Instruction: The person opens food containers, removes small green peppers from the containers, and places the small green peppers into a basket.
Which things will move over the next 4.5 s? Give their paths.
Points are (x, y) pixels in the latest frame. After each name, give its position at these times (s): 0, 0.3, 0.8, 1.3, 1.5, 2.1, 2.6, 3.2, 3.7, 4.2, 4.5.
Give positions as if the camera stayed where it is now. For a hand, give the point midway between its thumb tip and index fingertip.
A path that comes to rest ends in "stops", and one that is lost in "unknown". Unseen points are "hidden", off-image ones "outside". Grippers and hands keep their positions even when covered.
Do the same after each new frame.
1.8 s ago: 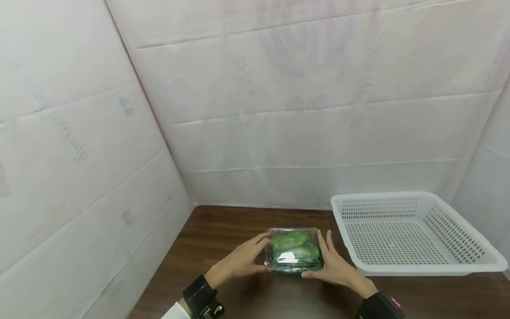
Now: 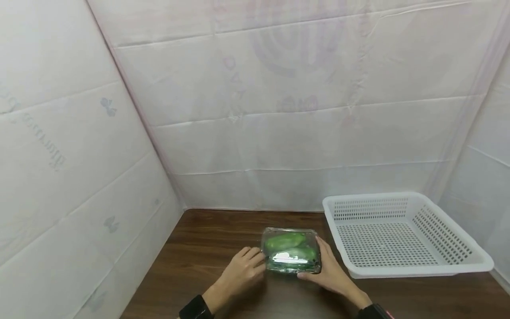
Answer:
left hand: (258, 266) (260, 264) (264, 262) (248, 260) (250, 262) (256, 265) (255, 266) (257, 267) (247, 265) (264, 257) (266, 259)
right hand: (302, 255) (301, 253) (302, 254) (311, 268) (310, 277) (303, 276) (310, 263) (311, 225) (308, 224) (282, 236) (269, 249)

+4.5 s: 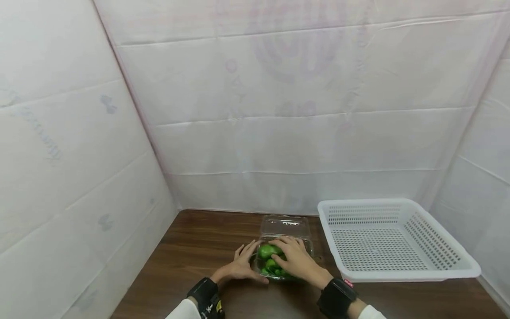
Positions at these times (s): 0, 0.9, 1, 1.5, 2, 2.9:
large light green pepper: (274, 251) (277, 246) (278, 243) (291, 237) (298, 230) (342, 216)
right hand: (264, 251) (271, 243) (273, 240) (288, 232) (291, 223) (338, 208)

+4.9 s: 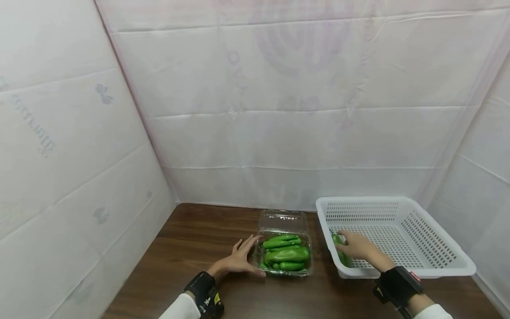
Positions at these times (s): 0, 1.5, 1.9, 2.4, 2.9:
large plump green pepper: (289, 254) (284, 253) (288, 238) (300, 232) (327, 232)
right hand: (331, 242) (279, 252) (283, 238) (298, 230) (322, 227)

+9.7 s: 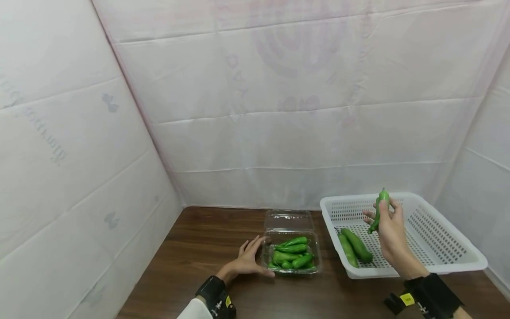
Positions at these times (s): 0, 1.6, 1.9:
pair of slender green peppers: (380, 211) (376, 252) hidden
right hand: (381, 199) (355, 234) (319, 218)

